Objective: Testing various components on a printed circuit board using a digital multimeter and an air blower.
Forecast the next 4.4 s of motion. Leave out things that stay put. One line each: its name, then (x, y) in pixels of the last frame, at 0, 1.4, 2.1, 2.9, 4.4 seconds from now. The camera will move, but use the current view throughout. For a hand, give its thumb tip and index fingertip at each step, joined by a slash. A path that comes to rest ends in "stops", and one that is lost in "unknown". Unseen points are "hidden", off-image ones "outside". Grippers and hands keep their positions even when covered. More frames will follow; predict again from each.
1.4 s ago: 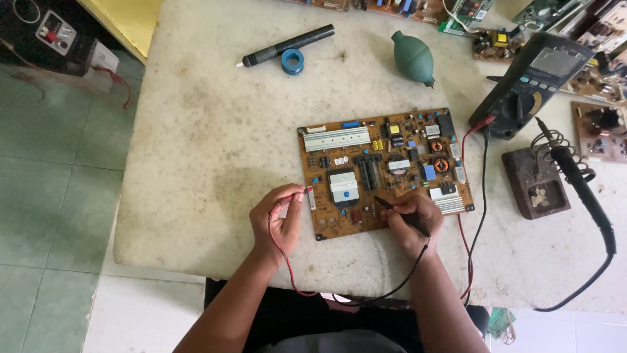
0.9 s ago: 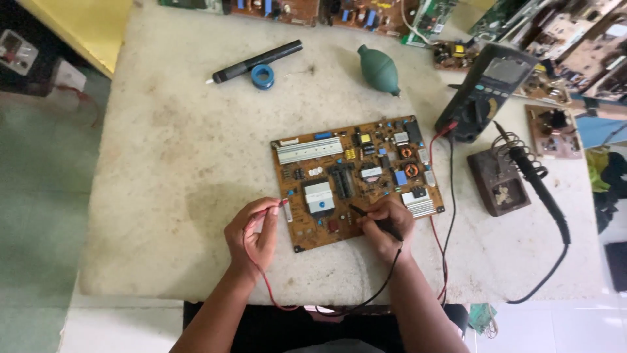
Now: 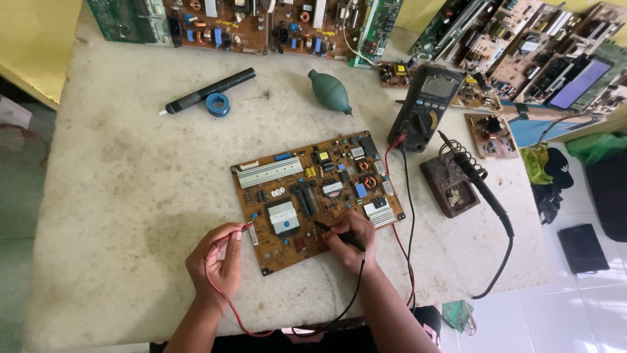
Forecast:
black multimeter probe: (340, 235) (320, 258) (315, 258) stops
right hand: (327, 234)/(339, 238) (305, 254)/(315, 263) (298, 256)/(312, 263) (299, 254)/(311, 262) (295, 255)/(306, 260)

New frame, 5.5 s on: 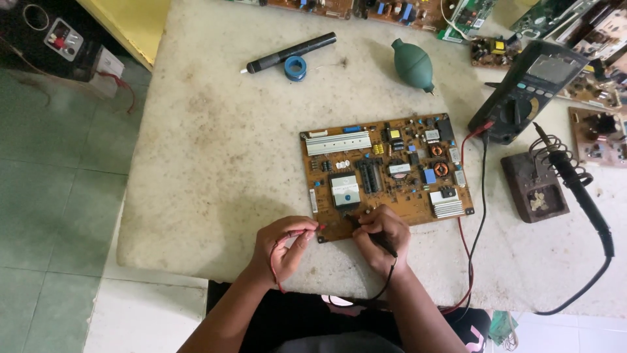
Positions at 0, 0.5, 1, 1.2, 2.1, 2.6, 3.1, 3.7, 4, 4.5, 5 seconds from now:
black multimeter probe: (374, 236) (374, 236) (374, 237) (373, 236) (372, 235) (384, 240) (374, 249) stops
right hand: (357, 229)/(365, 235) (354, 227)/(363, 235) (357, 228)/(365, 234) (359, 229)/(369, 239) (361, 229)/(369, 237) (370, 237)/(379, 243) (359, 244)/(370, 251) stops

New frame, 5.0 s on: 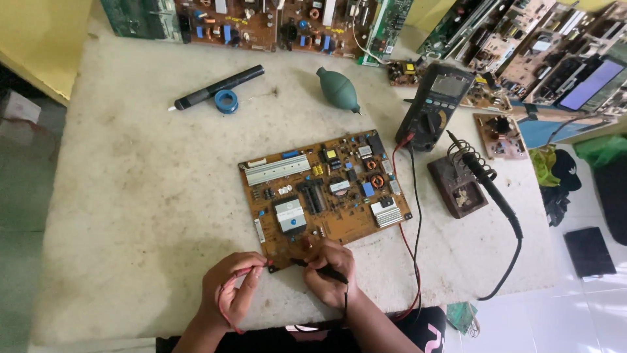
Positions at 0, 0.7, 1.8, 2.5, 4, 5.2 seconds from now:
black multimeter probe: (322, 270) (322, 269) (321, 270) (322, 269) (324, 267) (337, 272)
right hand: (311, 266)/(319, 273) (313, 266)/(320, 272) (312, 267)/(318, 272) (312, 264)/(319, 272) (311, 265)/(314, 268) (318, 264)/(333, 273)

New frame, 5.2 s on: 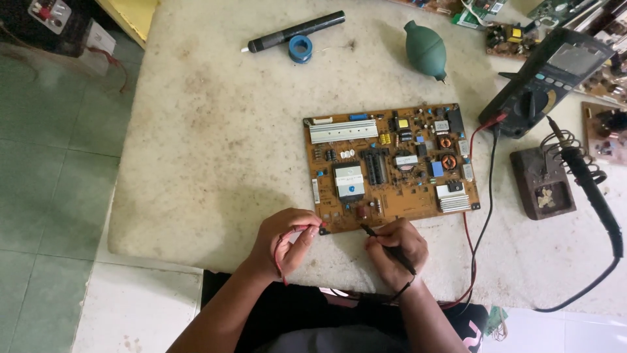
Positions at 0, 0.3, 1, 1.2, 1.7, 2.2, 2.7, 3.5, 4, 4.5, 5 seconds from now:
red multimeter probe: (304, 227) (305, 228) (332, 224) stops
black multimeter probe: (390, 249) (388, 251) (389, 249) (390, 249) (391, 249) (391, 249) (390, 250) (391, 250) (392, 250) (417, 225) (412, 216)
left hand: (312, 228)/(319, 226) (310, 228)/(319, 225) (343, 226)/(347, 223) (345, 226)/(348, 224) (346, 229)/(350, 225) (346, 228)/(351, 224) (347, 229)/(352, 225) (345, 231)/(349, 227) (345, 230)/(349, 227) (346, 230)/(352, 224) (346, 228)/(352, 223)
right hand: (370, 237)/(385, 248) (370, 238)/(383, 249) (375, 237)/(382, 246) (375, 237)/(382, 246) (376, 236)/(382, 246) (375, 237)/(383, 247) (376, 237)/(383, 247) (375, 240)/(385, 248) (375, 239)/(386, 249) (395, 216)/(411, 221) (391, 213)/(399, 217)

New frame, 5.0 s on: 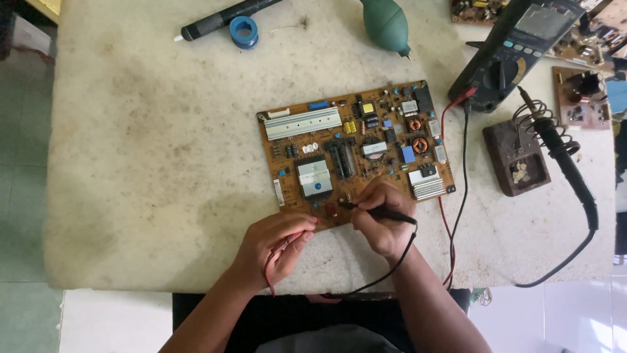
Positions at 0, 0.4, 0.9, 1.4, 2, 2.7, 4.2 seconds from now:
black multimeter probe: (380, 213) (368, 201) (363, 223) (362, 226) (355, 228) stops
right hand: (358, 211)/(367, 216) (344, 204)/(346, 206) (340, 214)/(346, 224) (339, 215)/(344, 224) (345, 223)/(351, 225) (343, 222)/(354, 228) (344, 222)/(356, 228)

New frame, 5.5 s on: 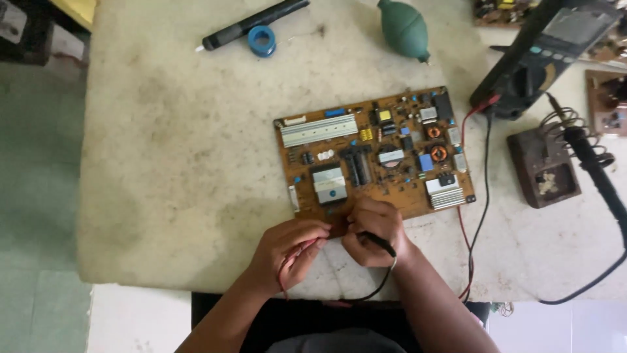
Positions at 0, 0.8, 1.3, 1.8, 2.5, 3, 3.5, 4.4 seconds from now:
left hand: (323, 242)/(329, 234) (313, 232)/(317, 226) (315, 233)/(319, 227) (316, 232)/(320, 227) (315, 234)/(320, 224) (315, 234)/(319, 224) (314, 233)/(318, 224) (322, 241)/(326, 234)
right hand: (353, 225)/(360, 234) (347, 225)/(354, 234) (348, 224)/(355, 235) (357, 220)/(362, 230) (356, 219)/(364, 228) (362, 222)/(372, 231) (361, 224)/(368, 230) (358, 221)/(368, 228)

